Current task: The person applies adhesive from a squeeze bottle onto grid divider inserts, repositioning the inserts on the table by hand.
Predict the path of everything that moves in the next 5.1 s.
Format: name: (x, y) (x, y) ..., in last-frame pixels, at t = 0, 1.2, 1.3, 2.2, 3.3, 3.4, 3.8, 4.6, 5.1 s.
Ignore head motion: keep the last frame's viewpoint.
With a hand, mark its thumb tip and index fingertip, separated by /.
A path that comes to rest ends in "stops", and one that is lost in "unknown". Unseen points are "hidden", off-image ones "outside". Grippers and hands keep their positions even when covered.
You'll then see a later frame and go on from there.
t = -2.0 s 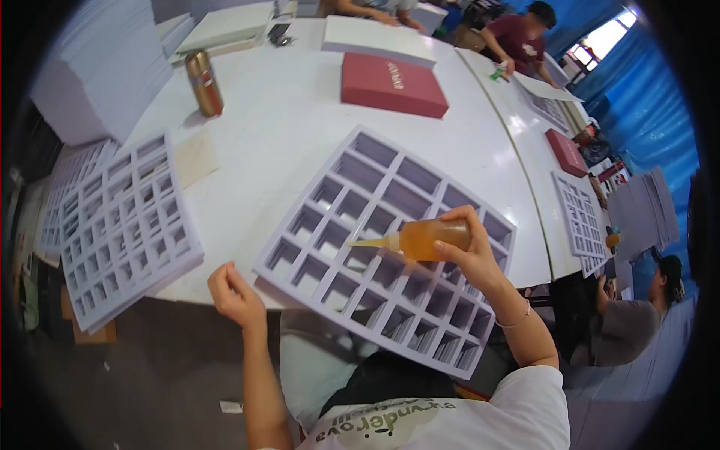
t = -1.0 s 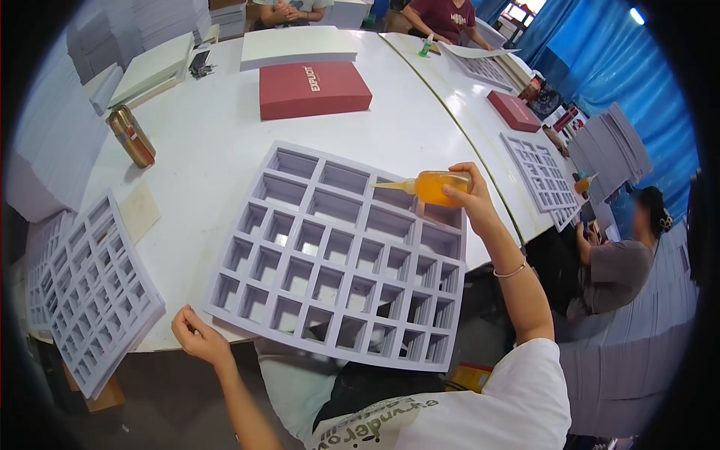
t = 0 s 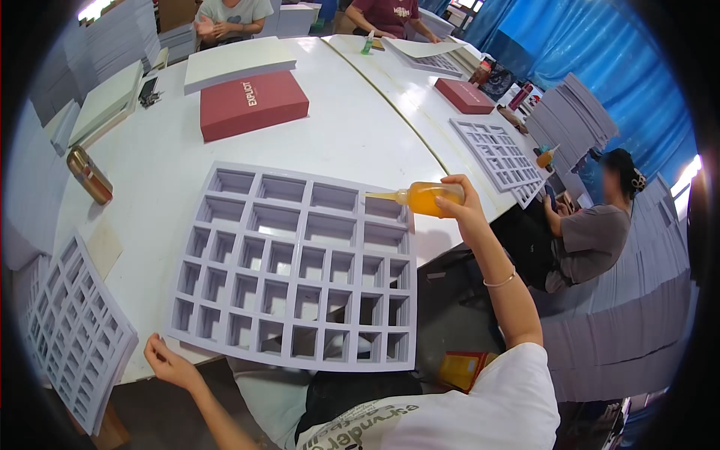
squeeze bottle of amber glue: (431, 199) (470, 238) (475, 219) (481, 264) (492, 301) (496, 293) (497, 276) (478, 253) (469, 259)
single lavender grid sheet: (296, 268) (296, 268) (296, 268) (296, 268) (297, 264) (287, 247) (261, 83) (252, 114) (252, 114)
left hand: (153, 341)/(154, 335) (190, 377)/(190, 368) (189, 378)/(188, 368) (207, 363)/(206, 355) (265, 370)/(264, 310) (263, 370)/(261, 317) (228, 131)/(216, 60) (188, 308)/(188, 305) unknown
right hand: (437, 200)/(443, 183) (476, 241)/(482, 222) (480, 222)/(486, 206) (486, 271)/(491, 248) (511, 304)/(505, 280) (514, 294)/(510, 274) (513, 282)/(506, 265) (497, 254)/(487, 235) (488, 261)/(474, 243)

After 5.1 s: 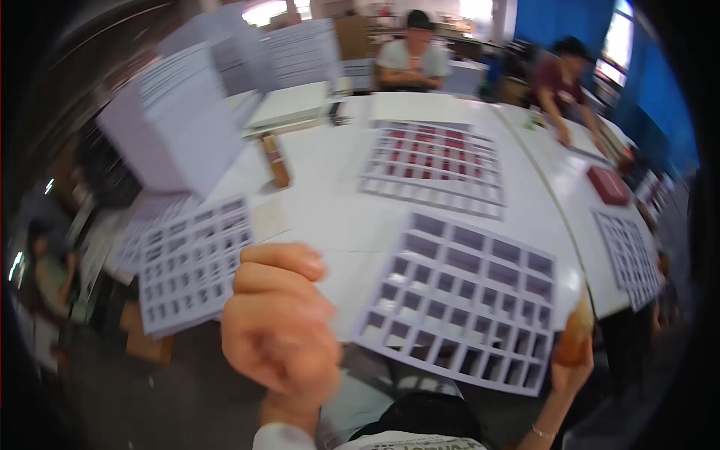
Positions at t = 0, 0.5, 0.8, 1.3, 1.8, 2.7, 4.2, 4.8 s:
squeeze bottle of amber glue: (575, 334) (570, 337) (575, 315) (581, 332) (592, 329) (582, 260) (567, 264) (508, 251)
right hand: (589, 339)/(583, 321) (544, 325)/(537, 305) (547, 312)/(537, 292) (584, 347)/(578, 327) (605, 335)/(604, 322) (584, 261)/(597, 257) (567, 263)/(580, 261) (508, 253)/(523, 246)

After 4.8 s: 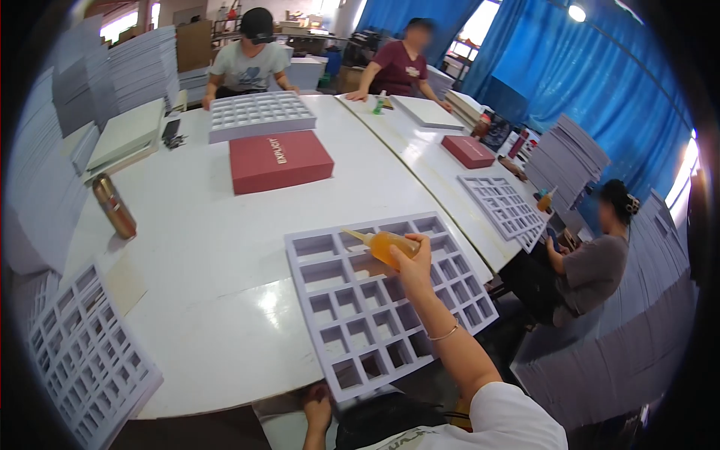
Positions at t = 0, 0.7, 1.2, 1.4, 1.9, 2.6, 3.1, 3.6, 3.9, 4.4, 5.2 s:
squeeze bottle of amber glue: (390, 247) (433, 255) (501, 288) (504, 291) (494, 279) (445, 302) (375, 318) (461, 310) (511, 313) (503, 296) (488, 306)
stack of lavender grid inserts: (386, 299) (386, 299) (386, 299) (386, 299) (386, 299) (386, 299) (386, 299) (386, 299) (384, 296) (369, 287) (360, 283)
left hand: (326, 389)/(326, 387) (327, 391)/(326, 388) (321, 392)/(323, 387) (318, 390)/(320, 390) (316, 393)/(319, 391) (325, 393)/(323, 386) (324, 391)/(325, 388) (319, 397)/(341, 384) (330, 380)/(333, 371) (319, 384)/(336, 378) (311, 384)/(324, 386)
right hand: (391, 250)/(405, 238) (444, 247)/(440, 241) (505, 286)/(516, 283) (509, 287)/(518, 286) (496, 277)/(507, 274) (448, 302)/(462, 291) (377, 323)/(393, 306) (476, 306)/(473, 295) (524, 310)/(525, 306) (506, 294)/(516, 290) (492, 305)/(501, 298)

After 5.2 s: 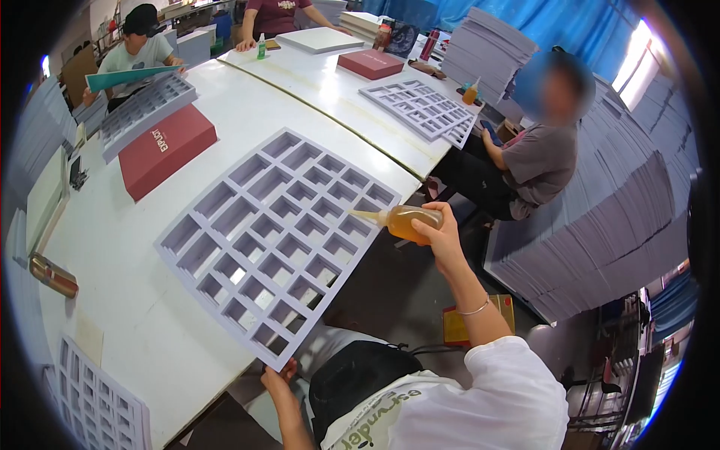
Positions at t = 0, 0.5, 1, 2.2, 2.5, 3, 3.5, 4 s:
squeeze bottle of amber glue: (411, 223) (374, 271) (314, 336) (452, 215) (442, 201) (430, 185) (418, 170) (417, 170)
right hand: (414, 221)/(425, 208) (376, 273)/(387, 251) (318, 341)/(327, 313) (454, 215)/(465, 203) unknown

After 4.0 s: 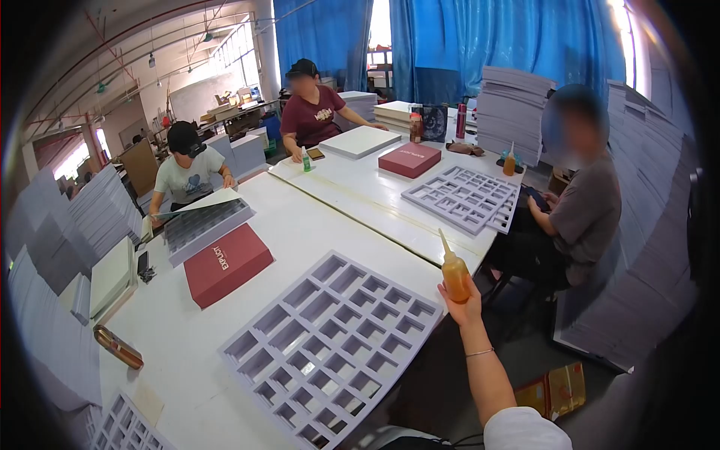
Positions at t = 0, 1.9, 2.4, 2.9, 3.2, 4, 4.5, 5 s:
squeeze bottle of amber glue: (456, 277) hidden (455, 278) (485, 319) (489, 322) (487, 318) (465, 357) (420, 412)

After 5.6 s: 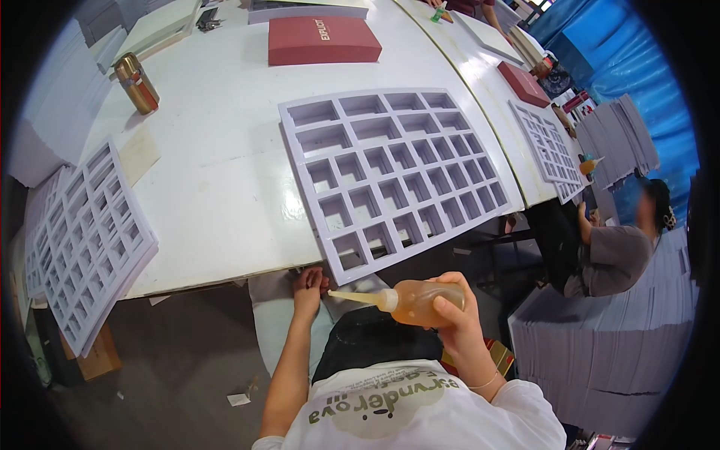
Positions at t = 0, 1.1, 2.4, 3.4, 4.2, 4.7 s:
squeeze bottle of amber glue: (423, 304) (445, 280) (436, 279) (427, 294) stops
left hand: (319, 272)/(321, 269) (298, 269)/(300, 269) (303, 270)/(305, 268) (316, 258)/(318, 257) (311, 262)/(314, 261) (328, 280)/(333, 274)
right hand: (436, 302)/(442, 281) (465, 275)/(448, 272) (456, 275)/(429, 265) (437, 284)/(417, 279) stops

